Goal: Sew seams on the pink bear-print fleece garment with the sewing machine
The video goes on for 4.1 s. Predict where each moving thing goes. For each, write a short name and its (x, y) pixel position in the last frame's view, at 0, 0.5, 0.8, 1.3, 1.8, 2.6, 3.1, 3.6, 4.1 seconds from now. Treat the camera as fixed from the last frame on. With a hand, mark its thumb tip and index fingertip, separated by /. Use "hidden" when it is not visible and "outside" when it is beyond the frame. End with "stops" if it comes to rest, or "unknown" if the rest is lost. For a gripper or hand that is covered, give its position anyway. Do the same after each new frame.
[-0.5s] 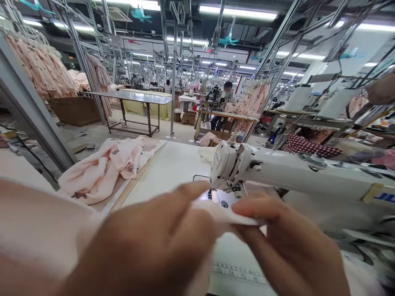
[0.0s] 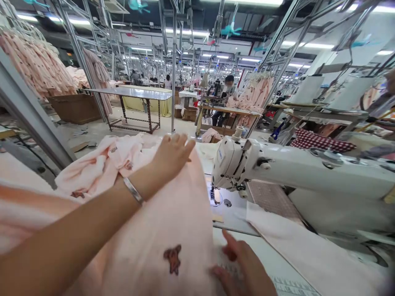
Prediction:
pink bear-print fleece garment: (164, 230) (178, 237) (180, 239) (178, 218) (183, 206) (181, 204) (173, 223) (152, 203) (157, 207)
left hand: (190, 158)/(192, 154) (202, 211)/(201, 209) (202, 205)/(203, 209) (205, 222)/(210, 211) (213, 211)/(216, 202) (207, 186)/(208, 180) (203, 243)/(213, 230) (182, 228)/(188, 223) (212, 216)/(212, 224)
right hand: (222, 266)/(225, 238) (214, 264)/(211, 270) (218, 257)/(211, 259) (222, 244)/(213, 245) (226, 231)/(217, 232) (219, 207)/(211, 202) (162, 199)/(160, 185) (236, 220)/(225, 214) (228, 212)/(217, 206)

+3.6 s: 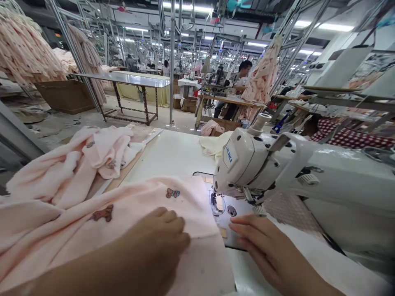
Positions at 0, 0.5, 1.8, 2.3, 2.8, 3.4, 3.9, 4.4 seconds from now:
pink bear-print fleece garment: (133, 218) (141, 222) (142, 204) (147, 196) (172, 225) (167, 244) (181, 243) (191, 235)
left hand: (173, 254)/(181, 245) (213, 233)/(212, 244) (208, 237)/(218, 218) (211, 209)/(210, 210) (200, 251)/(219, 234) (183, 185)/(185, 190) (214, 237)/(216, 220) (216, 230)/(216, 217)
right hand: (244, 240)/(229, 231) (233, 227)/(219, 218) (226, 203)/(228, 198) unknown

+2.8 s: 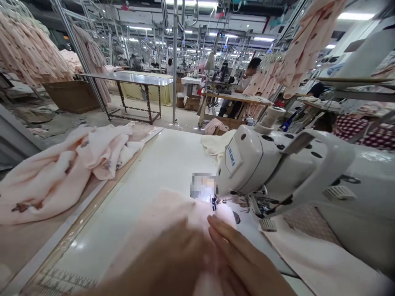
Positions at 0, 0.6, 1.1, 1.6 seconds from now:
pink bear-print fleece garment: (167, 234) (162, 254) (177, 253) (189, 244)
left hand: (196, 268)/(219, 248) (182, 188)/(184, 193) (214, 249)/(216, 229) (216, 241)/(217, 225)
right hand: (230, 263)/(211, 234) (211, 265)/(200, 230) (228, 258)/(220, 226) (231, 256)/(224, 223)

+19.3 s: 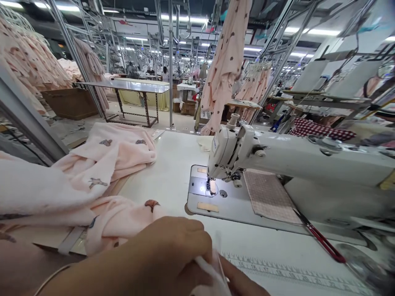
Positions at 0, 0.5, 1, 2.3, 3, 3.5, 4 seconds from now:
pink bear-print fleece garment: (114, 210) (111, 213) (131, 204) (149, 188) (157, 179) (155, 175) (160, 168)
left hand: (191, 259)/(201, 270) (188, 235)/(192, 247) (193, 199)/(196, 200) (203, 216)/(203, 217) (204, 188)/(208, 189) (202, 178)/(206, 170) (203, 211)/(203, 208)

